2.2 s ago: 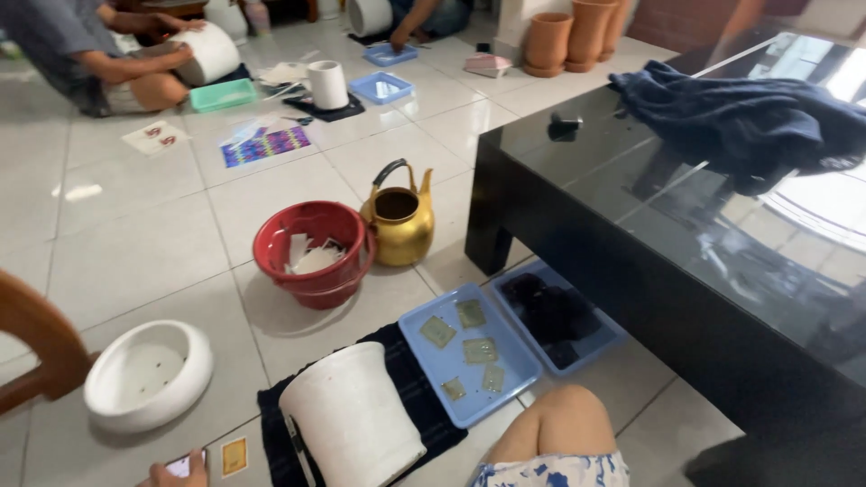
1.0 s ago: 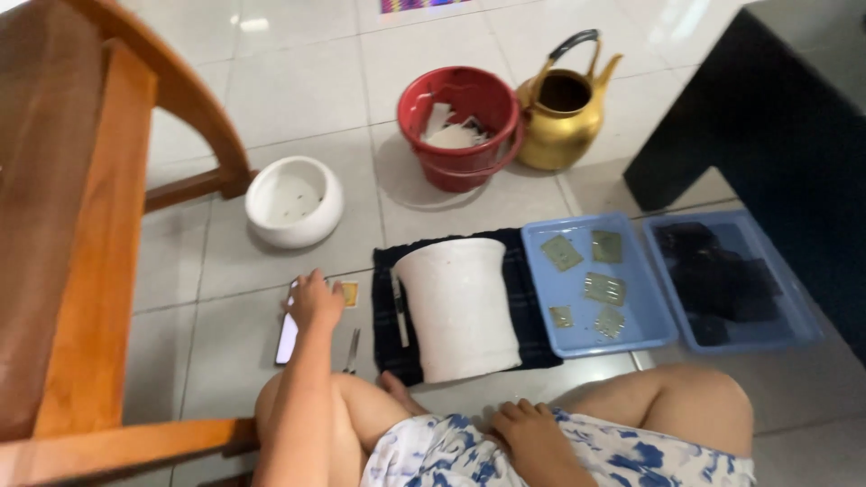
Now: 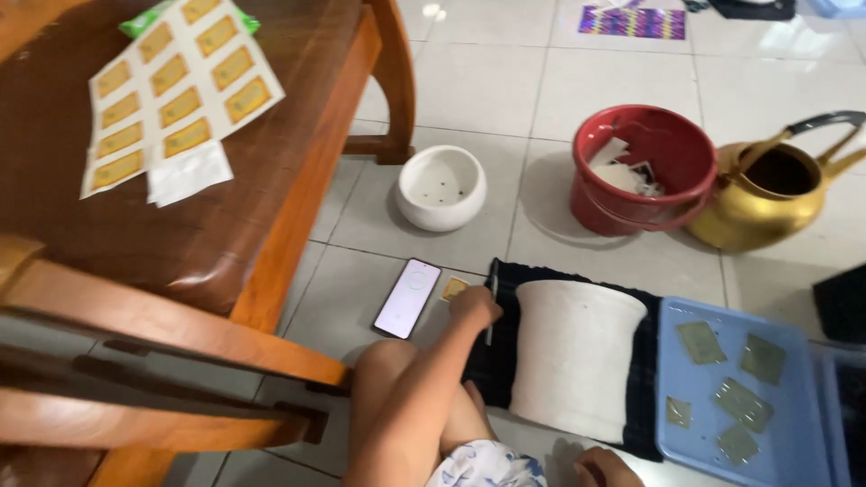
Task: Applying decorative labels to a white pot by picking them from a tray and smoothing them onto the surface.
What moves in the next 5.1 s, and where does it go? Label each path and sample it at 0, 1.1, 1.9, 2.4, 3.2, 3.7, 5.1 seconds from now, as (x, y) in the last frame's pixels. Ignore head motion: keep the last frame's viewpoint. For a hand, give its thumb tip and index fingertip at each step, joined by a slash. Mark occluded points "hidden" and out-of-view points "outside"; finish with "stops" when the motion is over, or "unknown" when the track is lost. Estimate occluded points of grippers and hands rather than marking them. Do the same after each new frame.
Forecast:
slim craft knife: (492, 298) (477, 277) (470, 281) stops
left hand: (495, 310)/(487, 307) (478, 289)/(463, 291) (456, 337)/(452, 327) (451, 300)/(461, 262) (489, 253)/(483, 227) (744, 440)/(748, 413) (602, 315)/(619, 283)
right hand: (577, 465)/(578, 470) (571, 472)/(571, 470) (577, 476)/(575, 479) (580, 471)/(576, 471) (793, 416)/(792, 414) (750, 412)/(762, 410) (756, 417)/(764, 418)

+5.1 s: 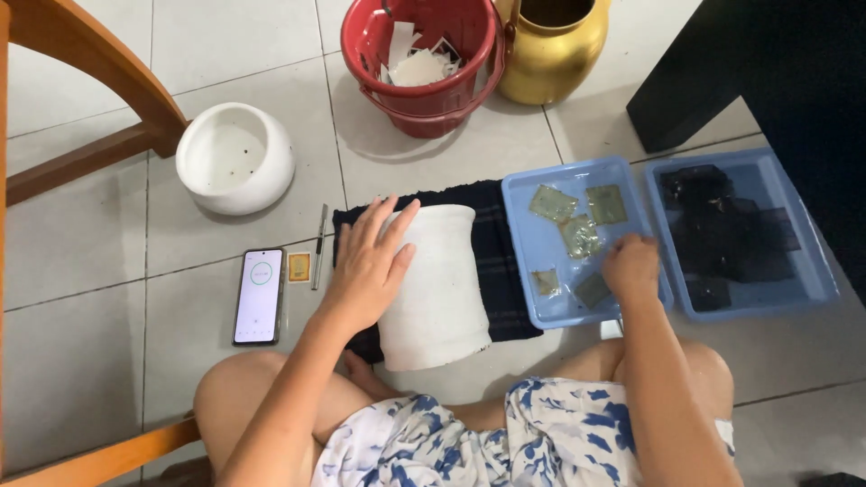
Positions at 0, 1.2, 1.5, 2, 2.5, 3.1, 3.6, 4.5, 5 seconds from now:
tall white pot: (429, 285) (399, 296) (418, 292) (432, 286) (424, 289) (413, 287) (424, 285) stops
large yellow label: (579, 237) (579, 237) (579, 237) (586, 236) (595, 237) (435, 268) (434, 267) (439, 258) (443, 257)
left hand: (411, 247)/(416, 204) (393, 277)/(353, 231) (396, 241)/(349, 207) (381, 215)/(382, 238) (375, 215)/(382, 234) (345, 217)/(374, 215) (403, 257)/(372, 206) (404, 257)/(377, 214) (410, 264)/(381, 217)
right hand: (615, 252)/(622, 250) (375, 298)/(358, 254) (424, 291)/(415, 249) (598, 235)/(604, 242) (590, 228)/(598, 231) (423, 261)/(433, 269) (419, 294)/(407, 254) (429, 273)/(416, 237) (425, 277)/(414, 239)

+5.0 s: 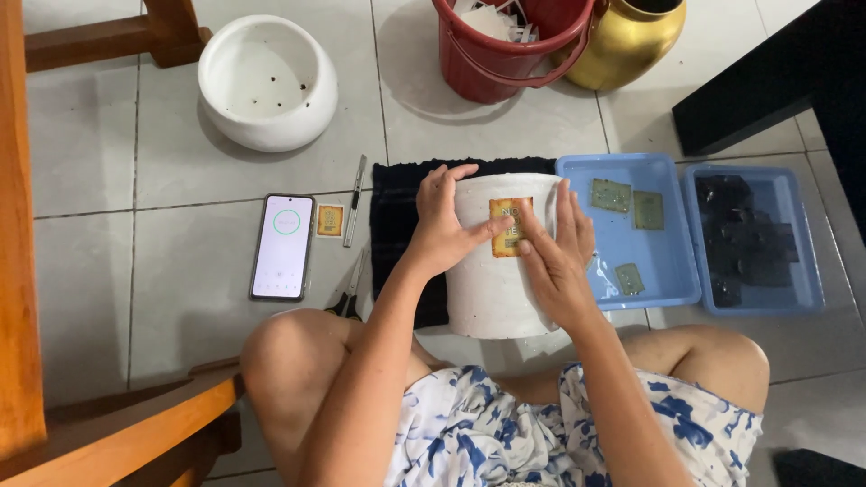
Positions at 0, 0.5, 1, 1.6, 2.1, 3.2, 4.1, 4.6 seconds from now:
small yellowish label scrap: (586, 264) (586, 264) (586, 264) (586, 264) (586, 264) (588, 252) (603, 237) (592, 242)
left hand: (510, 229)/(475, 174) (489, 188)/(473, 165) (495, 189)/(478, 194) (523, 229)/(502, 164) (517, 204)/(500, 156) (605, 285)/(587, 251) (589, 260)/(604, 228) (598, 272)/(593, 236)
right hand: (522, 245)/(521, 203) (581, 237)/(582, 217) (537, 340)/(551, 266) (582, 272)/(553, 266) (633, 251)/(633, 253) (609, 253)/(606, 256) (627, 237)/(623, 239) (617, 248)/(614, 246)

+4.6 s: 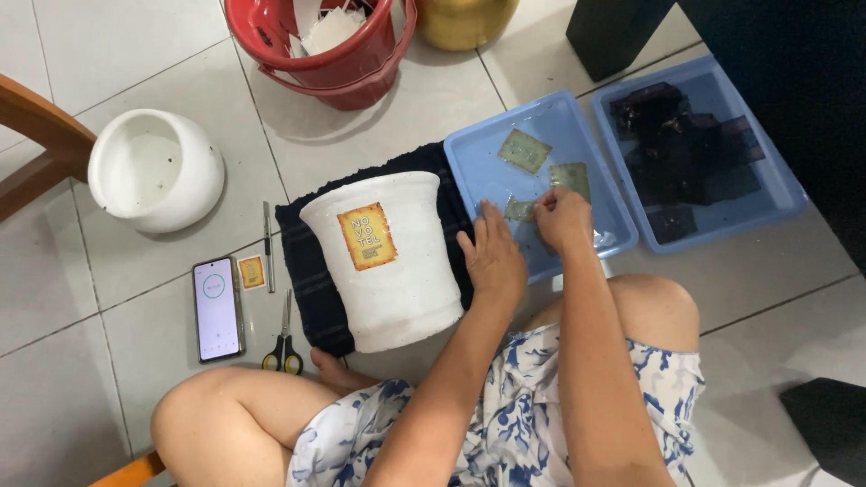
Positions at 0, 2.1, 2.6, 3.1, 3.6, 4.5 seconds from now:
tall white pot: (388, 260) (388, 260) (388, 260) (387, 262) (367, 269) (377, 265)
large yellow label: (367, 237) (367, 237) (367, 237) (370, 240) (346, 249) (357, 244)
small yellow label: hidden (535, 252) (527, 222) (335, 324) (319, 333) (322, 320)
small yellowish label scrap: (521, 210) (325, 34) (325, 34) hidden hidden hidden
right hand: (540, 210)/(538, 209) (543, 242)/(546, 247) (540, 218)/(546, 212) (374, 303)/(381, 296) (389, 316)/(374, 297) (384, 313)/(364, 294)

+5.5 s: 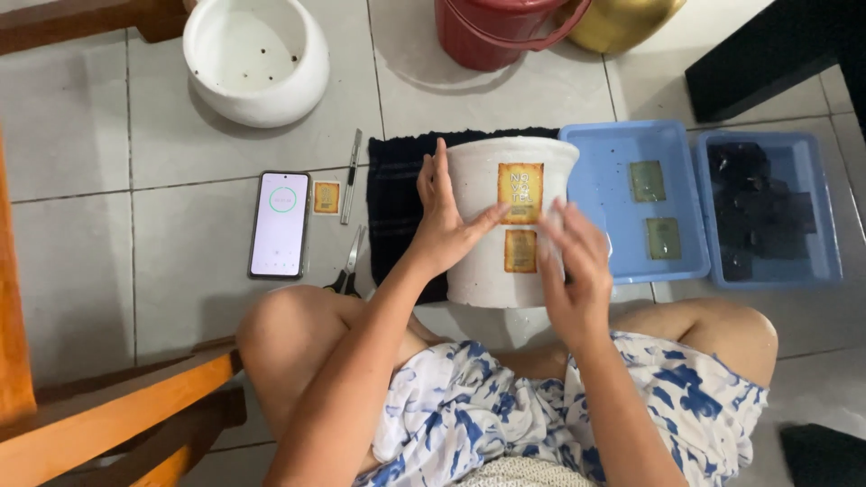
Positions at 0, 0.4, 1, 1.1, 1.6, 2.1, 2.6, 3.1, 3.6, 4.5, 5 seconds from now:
tall white pot: (506, 222) (504, 220) (505, 222) (506, 221) (508, 220) (508, 220) (507, 220) (508, 219) (501, 220) (486, 226) (496, 222)
large yellow label: (520, 193) (519, 192) (520, 197) (520, 197) (522, 201) (523, 202) (521, 201) (522, 199) (514, 201) (476, 204) (495, 205)
small yellow label: (521, 250) (518, 259) (519, 262) (519, 260) (522, 260) (523, 259) (522, 257) (523, 254) (518, 255) (481, 258) (504, 255)
left hand: (511, 213)/(439, 139) (514, 216)/(438, 140) (517, 209)/(443, 139) (518, 211)/(443, 137) (521, 212)/(444, 133) (519, 261)/(440, 143) unknown
right hand: (540, 245)/(541, 213) (523, 287)/(515, 250) (532, 203)/(570, 160) (531, 205)/(568, 160) (536, 209)/(570, 165) (526, 249)/(569, 182) (531, 247)/(567, 185) (521, 262)/(568, 184) (541, 241)/(567, 178) (603, 199)/(595, 197) (568, 190)/(541, 184)

